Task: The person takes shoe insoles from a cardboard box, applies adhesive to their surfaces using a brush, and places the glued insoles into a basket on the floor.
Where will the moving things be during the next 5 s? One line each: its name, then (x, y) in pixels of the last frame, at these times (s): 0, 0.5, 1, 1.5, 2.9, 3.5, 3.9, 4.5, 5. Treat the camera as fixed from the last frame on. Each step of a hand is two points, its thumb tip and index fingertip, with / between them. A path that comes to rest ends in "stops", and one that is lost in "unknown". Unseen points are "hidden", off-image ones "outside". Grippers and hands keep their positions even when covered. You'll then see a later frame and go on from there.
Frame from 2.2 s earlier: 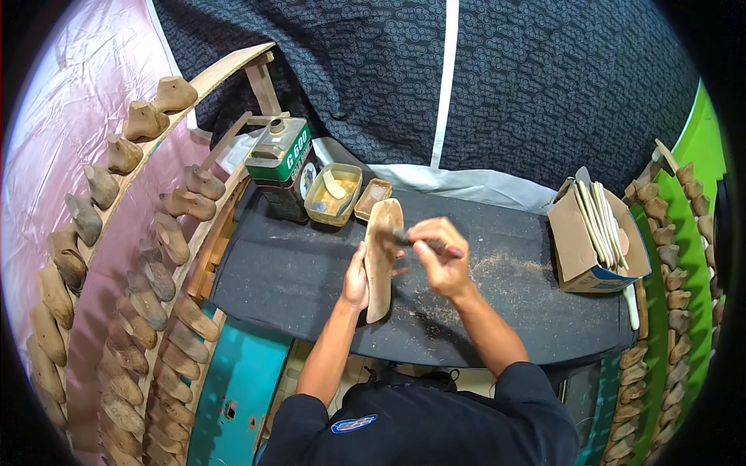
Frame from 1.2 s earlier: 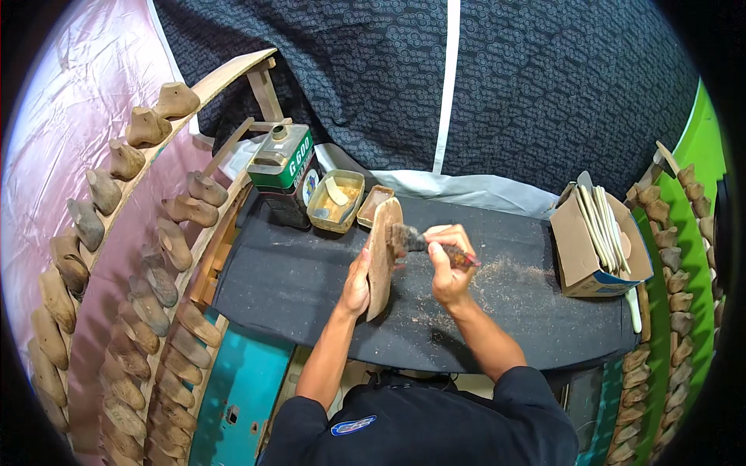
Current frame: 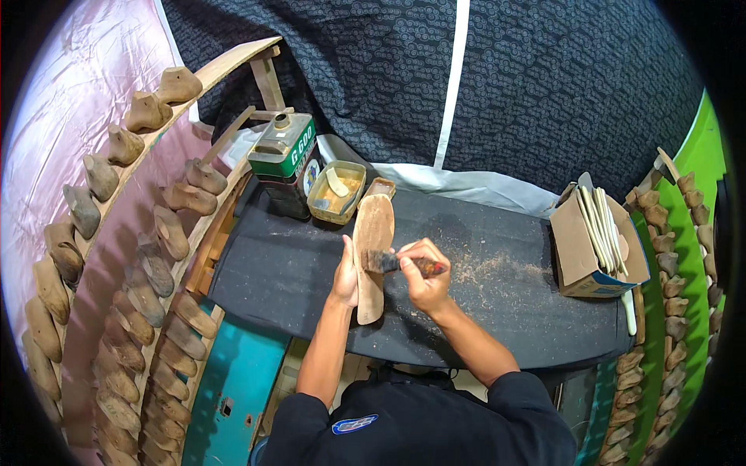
tan insole: (372, 256) (380, 256) (378, 256) (383, 283) (445, 294) (453, 297) (447, 294) (448, 288) (446, 286)
red-handled glue brush: (403, 263) (413, 266) (413, 302) (419, 330) (488, 337) (501, 334) (490, 341) (494, 348) (478, 361)
left hand: (343, 237)/(381, 231) (355, 245)/(381, 231) (356, 252)/(385, 242) (359, 276)/(394, 267) (427, 299)/(438, 278) (440, 303)/(449, 281) (435, 302)/(440, 280) (434, 295)/(440, 275) (433, 292)/(437, 270)
right hand: (405, 257)/(403, 260) (414, 260)/(412, 261) (415, 294)/(413, 293) (416, 335)/(416, 333) (484, 338)/(482, 335) (497, 330)/(496, 331) (491, 333)/(491, 335) (496, 341)/(494, 343) (472, 365)/(478, 362)

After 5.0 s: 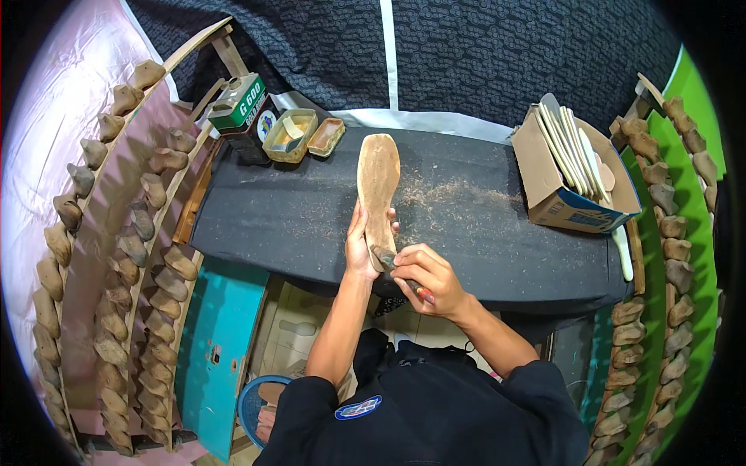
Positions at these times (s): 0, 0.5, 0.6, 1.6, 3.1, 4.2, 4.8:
tan insole: (378, 202) (369, 194) (361, 193) (288, 176) (301, 194) (317, 383) (309, 420)
red-handled glue brush: (403, 274) (409, 260) (404, 267) (335, 220) (312, 125) (318, 164) hidden
left hand: (362, 207)/(369, 188) (354, 201)/(362, 184) (349, 200)/(356, 183) (278, 185)/(282, 170) (291, 203)/(290, 189) (317, 393)/(302, 386) (315, 427)/(305, 423)
right hand: (399, 279)/(400, 274) (407, 263)/(407, 259) (403, 271)/(403, 267) (350, 228)/(347, 224) (326, 147)/(323, 135) (331, 384)/(313, 366) (323, 423)/(307, 407)

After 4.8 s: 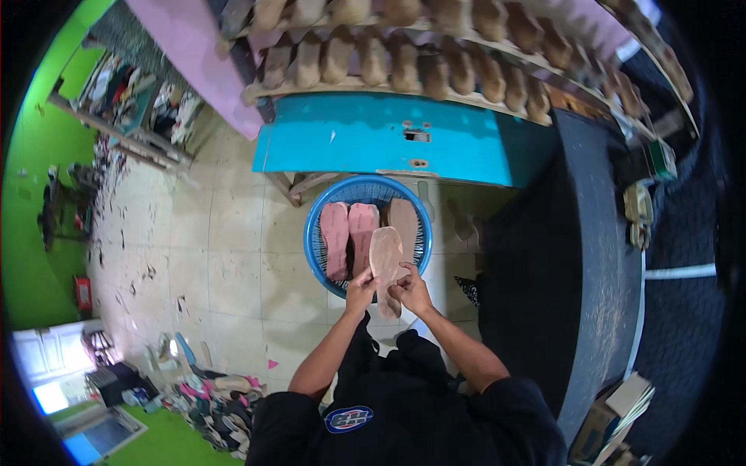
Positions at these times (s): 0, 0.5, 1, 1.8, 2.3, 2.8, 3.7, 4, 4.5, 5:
tan insole: (387, 269) (370, 246) (370, 243) (369, 241) (367, 242) (367, 231) hidden hidden hidden hidden
left hand: (380, 279)/(375, 263) (363, 264)/(356, 251) (368, 265)/(360, 253) (365, 256)/(367, 236) (360, 261)/(371, 237) (381, 249)/(384, 228) (560, 376)/(566, 372) (568, 401)/(570, 400) (593, 415)/(595, 417) (615, 409)/(615, 412)
right hand: (393, 287)/(404, 263) (374, 263)/(382, 242) (373, 260)/(382, 243) (374, 273)/(387, 261) (371, 290)/(383, 276) (388, 286)/(389, 273) (534, 422)/(541, 416) (538, 445)/(544, 441) (563, 446)/(567, 443) (585, 445)/(589, 442)

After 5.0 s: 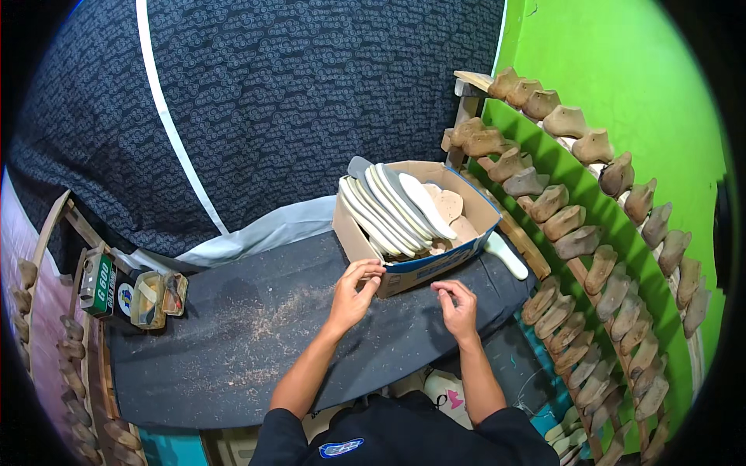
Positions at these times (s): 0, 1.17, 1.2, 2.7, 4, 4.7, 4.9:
tan insole: (448, 209) (447, 212) (446, 212) (173, 347) stops
left hand: (376, 279)/(382, 270) (399, 249)/(402, 243) (399, 250)/(402, 243) (175, 351)/(162, 335) (171, 351)/(167, 336) (175, 349)/(172, 334) (170, 345)/(173, 333)
right hand: (444, 290)/(438, 285) (438, 246)/(439, 229) (439, 245)/(439, 229) (212, 362)/(213, 361) (194, 285)/(187, 281) stops

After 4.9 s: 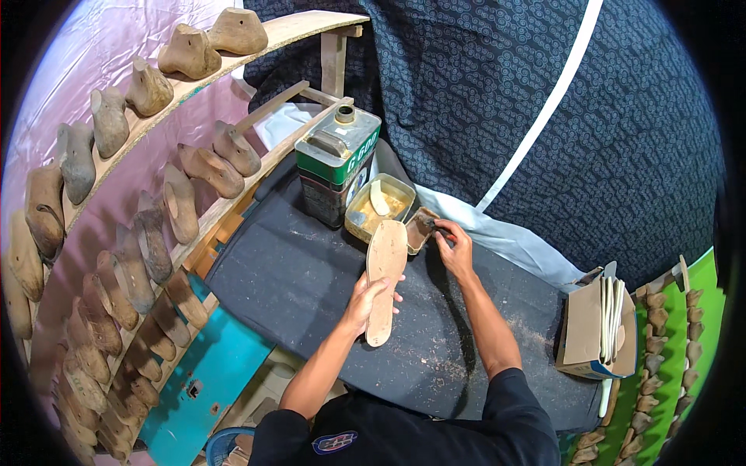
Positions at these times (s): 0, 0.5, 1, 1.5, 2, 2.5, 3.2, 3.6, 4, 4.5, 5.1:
red-handled glue brush: (441, 233) (461, 222) (447, 237) (466, 253) (479, 264) (466, 300) (453, 329) (438, 338) (436, 353) (465, 332) (480, 345)
tan insole: (384, 281) (387, 281) (387, 281) (388, 278) (399, 281) (397, 276) (399, 265) (400, 271) (394, 265) (413, 277) (411, 274)
left hand: (388, 280)/(392, 266) (367, 267)/(400, 265) (363, 266)/(399, 263) (367, 270)/(399, 263) (388, 275)/(407, 270) (390, 270)/(404, 261) (381, 257)/(403, 249) (384, 258)/(407, 253) (370, 251)/(400, 244) (391, 262)/(421, 255) (386, 253)/(423, 245)
right hand: (439, 233)/(439, 222) (463, 226)/(462, 218) (444, 236)/(445, 230) (460, 249)/(460, 242) (463, 252)/(462, 250) (439, 286)/(441, 284) (422, 317)/(427, 313) (416, 333)/(420, 328) (426, 348)/(426, 345) (450, 316)/(451, 313) (467, 326)/(464, 325)

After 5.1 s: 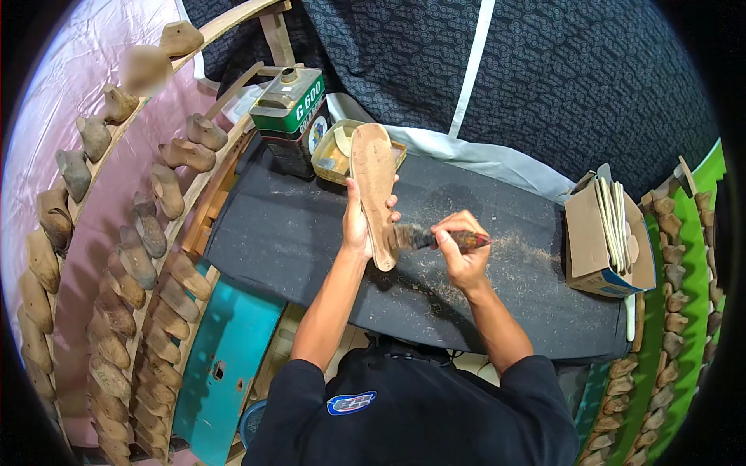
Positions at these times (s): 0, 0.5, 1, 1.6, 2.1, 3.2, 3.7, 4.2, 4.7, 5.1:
red-handled glue brush: (437, 239) (434, 263) (438, 263) (446, 253) (440, 254) (495, 334) (532, 306) (516, 337) (569, 270) (500, 318)
tan insole: (374, 196) (368, 193) (365, 188) (368, 202) (377, 211) (435, 264) (474, 274) (474, 262) (482, 276) (456, 262)
left hand: (342, 178)/(382, 167) (331, 175)/(372, 160) (325, 175)/(370, 157) (330, 190)/(370, 170) (343, 202)/(386, 189) (406, 248)/(439, 233) (450, 256)/(480, 246) (452, 243)/(482, 240) (463, 261)/(485, 262) (433, 248)/(466, 245)
right hand: (437, 234)/(434, 234) (436, 252)/(434, 254) (440, 252)/(435, 255) (447, 244)/(443, 247) (441, 246)/(438, 250) (498, 327)/(498, 330) (525, 306)/(528, 307) (509, 341)/(514, 338) (561, 276)/(568, 270) (495, 320)/(499, 316)

